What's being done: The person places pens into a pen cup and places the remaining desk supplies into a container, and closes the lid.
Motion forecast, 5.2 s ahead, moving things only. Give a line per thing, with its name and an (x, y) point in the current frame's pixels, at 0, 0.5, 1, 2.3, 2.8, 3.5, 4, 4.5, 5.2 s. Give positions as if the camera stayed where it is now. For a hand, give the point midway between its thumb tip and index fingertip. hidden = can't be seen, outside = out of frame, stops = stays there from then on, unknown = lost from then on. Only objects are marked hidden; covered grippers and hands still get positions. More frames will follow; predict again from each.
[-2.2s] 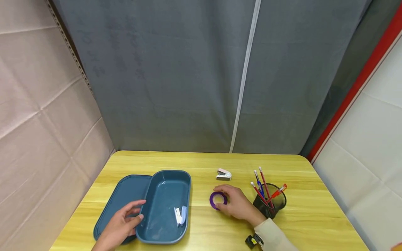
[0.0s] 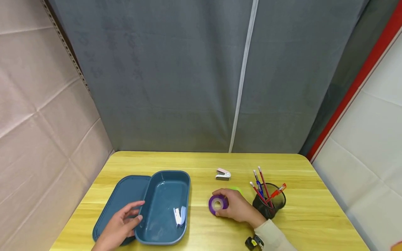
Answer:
purple tape roll: (218, 204) (213, 203) (205, 198) (170, 190) (166, 193) (163, 198) stops
right hand: (213, 206) (210, 204) (201, 197) (166, 190) (162, 192) (162, 195) (161, 194) (162, 191) (176, 185)

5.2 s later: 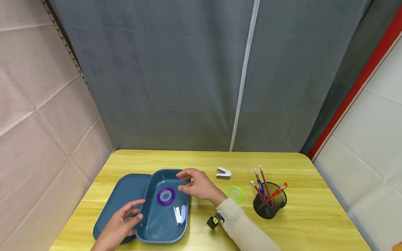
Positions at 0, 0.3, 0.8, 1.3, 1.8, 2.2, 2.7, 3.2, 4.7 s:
right hand: (176, 184) (184, 181) (195, 178) (203, 174) (213, 170) (218, 169) (219, 170) stops

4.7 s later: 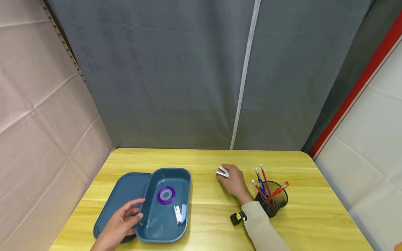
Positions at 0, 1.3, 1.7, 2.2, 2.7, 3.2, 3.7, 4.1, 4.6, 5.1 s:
pink and white mini stapler: (223, 172) (212, 170) (207, 172) (199, 177) (191, 182) (182, 191) (176, 198) (170, 204) (164, 211) (162, 218)
right hand: (220, 172) (207, 171) (202, 172) (193, 177) (185, 183) (175, 192) (168, 200) (162, 206) (157, 214) (156, 222)

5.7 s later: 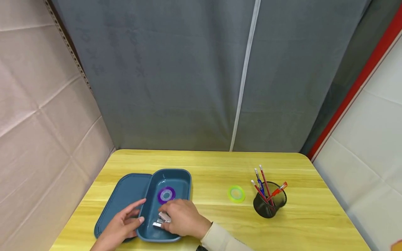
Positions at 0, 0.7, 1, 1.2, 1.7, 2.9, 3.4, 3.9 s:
right hand: (158, 222) (157, 216) (159, 213) (161, 210) (172, 202) (213, 187) (220, 186) (225, 186)

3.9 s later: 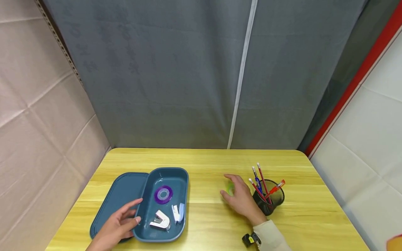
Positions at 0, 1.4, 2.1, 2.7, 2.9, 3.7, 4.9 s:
green tape roll: (231, 188) (230, 194) (229, 193) (228, 197) (228, 197) (221, 194) (201, 187)
right hand: (223, 184) (225, 194) (224, 194) (223, 194) (222, 194) (218, 188) (197, 183)

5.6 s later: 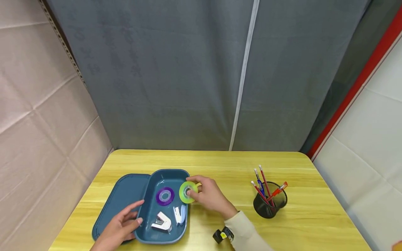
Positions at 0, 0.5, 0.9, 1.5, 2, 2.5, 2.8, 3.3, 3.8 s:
green tape roll: (188, 192) (178, 193) (173, 195) stops
left hand: (142, 212) (141, 212) (141, 212) (141, 212) (141, 212) (142, 212) (142, 212) (136, 209) (117, 207)
right hand: (185, 188) (175, 190) (170, 191) (169, 192) (168, 191) (168, 191) (167, 191) (167, 193) (172, 193)

